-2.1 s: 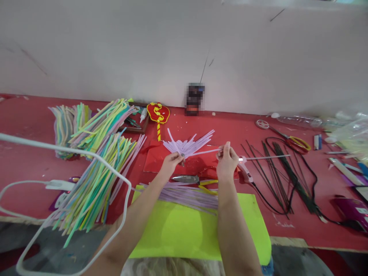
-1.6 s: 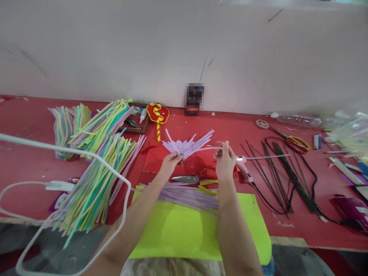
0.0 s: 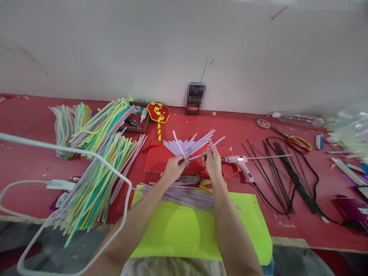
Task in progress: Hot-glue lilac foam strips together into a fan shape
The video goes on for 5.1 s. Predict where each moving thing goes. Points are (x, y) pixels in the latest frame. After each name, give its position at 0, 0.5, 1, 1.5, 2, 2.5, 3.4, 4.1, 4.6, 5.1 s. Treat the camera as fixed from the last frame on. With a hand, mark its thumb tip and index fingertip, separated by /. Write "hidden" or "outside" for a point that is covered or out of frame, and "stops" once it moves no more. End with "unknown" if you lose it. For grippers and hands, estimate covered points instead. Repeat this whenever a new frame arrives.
left hand: (188, 161)/(188, 165) (188, 161)/(188, 165) (185, 156)/(185, 162) (177, 150)/(179, 157) (177, 155)/(179, 154) (181, 163)/(182, 156) (181, 163)/(182, 157) (177, 161)/(179, 158) (177, 161)/(180, 159) (175, 161)/(186, 155)
right hand: (207, 147)/(209, 140) (216, 145)/(216, 139) (205, 145)/(203, 151) (203, 146)/(202, 153) (198, 149)/(197, 155) (197, 149)/(196, 153) (191, 154)/(189, 153) stops

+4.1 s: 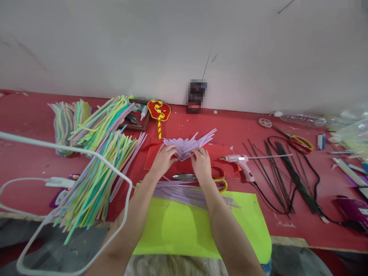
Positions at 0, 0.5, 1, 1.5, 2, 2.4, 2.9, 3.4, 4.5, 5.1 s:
left hand: (177, 160)/(180, 156) (178, 159)/(180, 158) (176, 160)/(186, 153) (176, 160)/(187, 151) (177, 160)/(187, 152) (185, 159)/(188, 149) (187, 160)/(189, 149) stops
right hand: (192, 154)/(189, 152) (191, 154)/(189, 152) (191, 155)/(189, 152) (191, 156)/(189, 152) (191, 155)/(189, 152) (192, 155)/(188, 152) (201, 148)/(198, 149) (199, 149)/(198, 151) (205, 147)/(205, 147) (212, 146)/(206, 147)

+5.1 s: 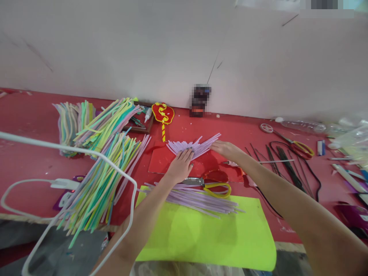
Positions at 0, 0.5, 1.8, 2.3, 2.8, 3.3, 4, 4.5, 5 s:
pink hot glue gun: (236, 165) (236, 165) (253, 152) (222, 151) (222, 152) (218, 153) (218, 152) (214, 153) (211, 155)
left hand: (192, 164)/(194, 153) (191, 163)/(193, 151) (182, 158)/(185, 156) (182, 159)/(185, 157) (181, 158)/(184, 157) (181, 156)/(184, 155) (180, 156)/(183, 155) (184, 159)/(187, 158) (183, 159)/(186, 158)

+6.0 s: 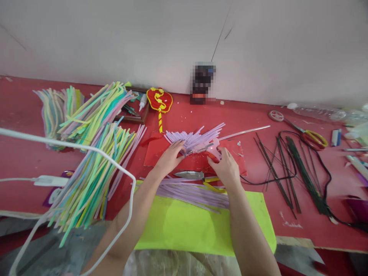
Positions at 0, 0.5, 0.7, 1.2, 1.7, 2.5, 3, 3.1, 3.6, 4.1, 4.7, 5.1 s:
pink hot glue gun: (210, 146) (209, 147) (210, 147) (210, 147) (213, 146) (217, 147) (220, 146) (221, 146) (225, 146) (226, 146) (229, 146) (230, 146)
right hand: (210, 157)/(215, 150) (210, 156)/(214, 150) (210, 156)/(214, 150) (211, 156)/(214, 150) (214, 156)/(217, 150) (217, 156)/(221, 149) (218, 155)/(223, 149) (219, 155)/(224, 149) (222, 155)/(227, 149) (223, 154)/(228, 150) (225, 155)/(231, 149) (226, 155)/(232, 150)

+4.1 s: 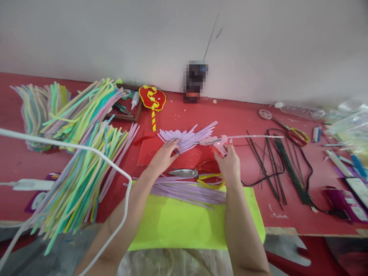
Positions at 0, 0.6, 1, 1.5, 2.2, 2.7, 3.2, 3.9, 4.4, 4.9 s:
pink hot glue gun: (219, 143) (221, 144) (222, 144) (224, 143) (226, 143) (229, 145) (227, 149) (223, 156) stops
right hand: (216, 152)/(221, 147) (218, 153)/(223, 147) (219, 152)/(224, 147) (220, 152)/(226, 147) (222, 151)/(228, 146) (224, 154)/(231, 149) unknown

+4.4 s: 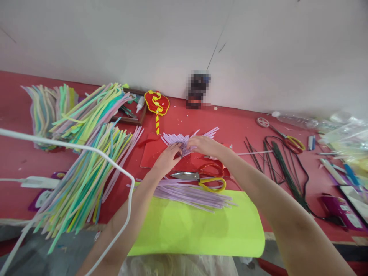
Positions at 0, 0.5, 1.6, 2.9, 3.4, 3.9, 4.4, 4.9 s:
right hand: (191, 149)/(187, 151) (197, 146)/(193, 149) (201, 145)/(199, 148) (190, 150)/(187, 151) (192, 149)/(189, 151) (199, 146)/(197, 146) (206, 142)/(204, 143) (207, 142)/(206, 144)

